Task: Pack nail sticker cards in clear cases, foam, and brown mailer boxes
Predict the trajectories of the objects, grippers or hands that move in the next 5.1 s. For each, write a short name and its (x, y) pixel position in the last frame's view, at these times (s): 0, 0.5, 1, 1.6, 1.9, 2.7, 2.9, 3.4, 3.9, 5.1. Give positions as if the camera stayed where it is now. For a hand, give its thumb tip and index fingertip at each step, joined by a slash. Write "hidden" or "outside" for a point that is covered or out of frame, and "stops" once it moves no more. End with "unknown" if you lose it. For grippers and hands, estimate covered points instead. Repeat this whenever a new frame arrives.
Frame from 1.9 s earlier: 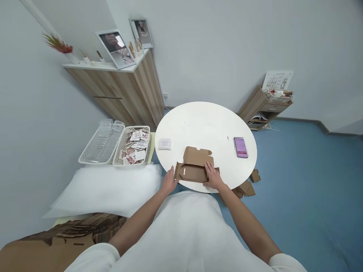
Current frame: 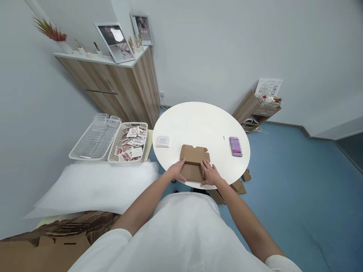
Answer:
brown cardboard mailer box: (194, 163) (196, 163) (196, 162) (203, 155) (210, 149) (212, 146) stops
white foam-wrapped case: (163, 141) (163, 141) (163, 141) (163, 141) (163, 141) (163, 141) (163, 141) (164, 142) (180, 152) (207, 156)
right hand: (202, 184)/(201, 162) (210, 171)/(210, 168) (207, 174)/(207, 172) (213, 168)/(214, 166) (218, 165)/(220, 161) (215, 164)/(222, 156) (193, 155)/(192, 150) (167, 144)/(169, 142) (185, 154)/(185, 153) (221, 159)/(221, 154)

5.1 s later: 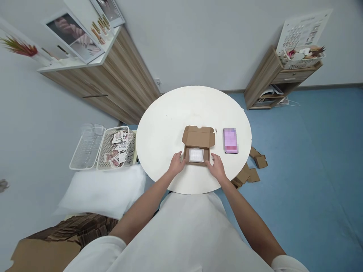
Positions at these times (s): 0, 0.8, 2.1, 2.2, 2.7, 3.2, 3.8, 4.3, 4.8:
brown cardboard mailer box: (198, 144) (185, 149) (180, 164) (180, 165) (178, 166) (178, 166) (178, 166) (179, 166) (189, 169)
left hand: (185, 161)/(184, 153) (163, 150)/(168, 151) (173, 176)/(174, 167) (173, 178)/(174, 168) (168, 181)/(168, 165) (165, 166)/(167, 160) (163, 163)/(165, 158) (166, 168)/(168, 161) (177, 174)/(175, 167)
right hand: (206, 162)/(208, 154) (204, 143)/(201, 145) (186, 175)/(191, 167) (186, 177)/(191, 168) (186, 176)/(193, 165) (190, 165)/(190, 160) (191, 167)/(193, 161) (192, 170)/(194, 163) (200, 177)/(207, 170)

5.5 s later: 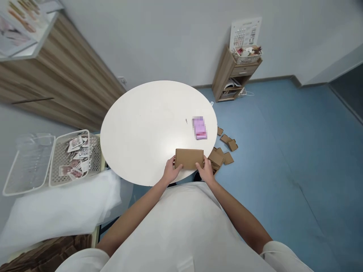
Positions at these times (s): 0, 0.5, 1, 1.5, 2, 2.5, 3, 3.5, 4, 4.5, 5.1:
brown cardboard mailer box: (189, 159) (228, 160) (226, 153) hidden hidden hidden hidden hidden hidden hidden hidden
pink nail sticker card: hidden hidden hidden hidden hidden hidden (67, 175) (73, 172) (41, 192) (50, 216) (136, 185)
right hand: (197, 164)/(201, 156) (236, 169)/(239, 166) (228, 177)/(230, 173) (201, 173)/(201, 169) (125, 193)/(125, 189) (84, 183)/(86, 180) (74, 173)/(71, 173) (75, 171)/(75, 171) (47, 193)/(54, 190) (53, 223)/(63, 217) (134, 181)/(138, 174)

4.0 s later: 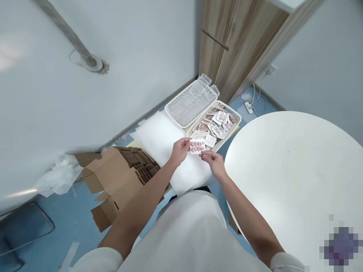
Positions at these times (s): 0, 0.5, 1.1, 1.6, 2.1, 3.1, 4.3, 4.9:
pink nail sticker card: (197, 147) (204, 188) (277, 258) (307, 262) (314, 256) (255, 194) (234, 161) (238, 159)
left hand: (192, 143)/(193, 141) (198, 182)/(199, 178) (274, 257)/(268, 248) (303, 265)/(294, 252) (307, 252)/(302, 236) (247, 199)/(253, 185) (227, 167)/(231, 155) (231, 164)/(235, 153)
right hand: (203, 156)/(202, 153) (209, 206)/(208, 199) (291, 267)/(285, 249) outside/(315, 267) outside/(320, 262) (260, 207)/(260, 196) (233, 170)/(240, 164) (236, 168)/(242, 163)

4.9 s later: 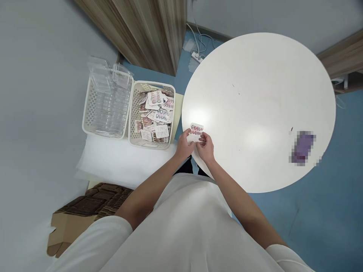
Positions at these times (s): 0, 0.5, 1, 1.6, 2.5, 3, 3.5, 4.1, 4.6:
clear hinged plastic case: hidden hidden hidden hidden (115, 73) (116, 76) (109, 92) (129, 203) (178, 220)
left hand: (192, 142)/(190, 129) (194, 156)/(189, 145) (189, 179)/(186, 171) (150, 195)/(147, 184) (126, 108)/(122, 101) unknown
right hand: (198, 143)/(203, 133) (208, 155)/(211, 143) (211, 170)/(211, 156) (172, 186)/(170, 173) (133, 87)/(136, 79) (124, 78)/(126, 69) (120, 92)/(122, 83) (143, 200)/(147, 185) (191, 218)/(193, 198)

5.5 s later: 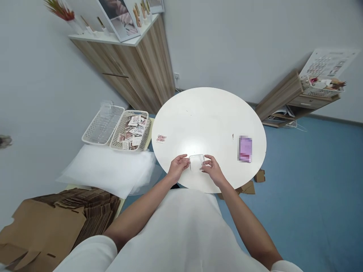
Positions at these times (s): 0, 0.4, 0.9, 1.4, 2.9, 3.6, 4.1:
clear hinged plastic case: (196, 162) (198, 161) (200, 157) (200, 159) (204, 158) (203, 154) (203, 154)
left hand: (188, 160)/(188, 156) (193, 161)/(192, 154) (195, 158)/(194, 159) (198, 171)/(196, 150) (200, 169)/(196, 162) (198, 166)/(196, 158) (199, 168)/(197, 157)
right hand: (203, 167)/(204, 158) (203, 167)/(204, 158) (206, 161)/(208, 154) (204, 170)/(205, 160) (211, 162)/(211, 157) (206, 165)/(207, 159) (205, 167)/(209, 158)

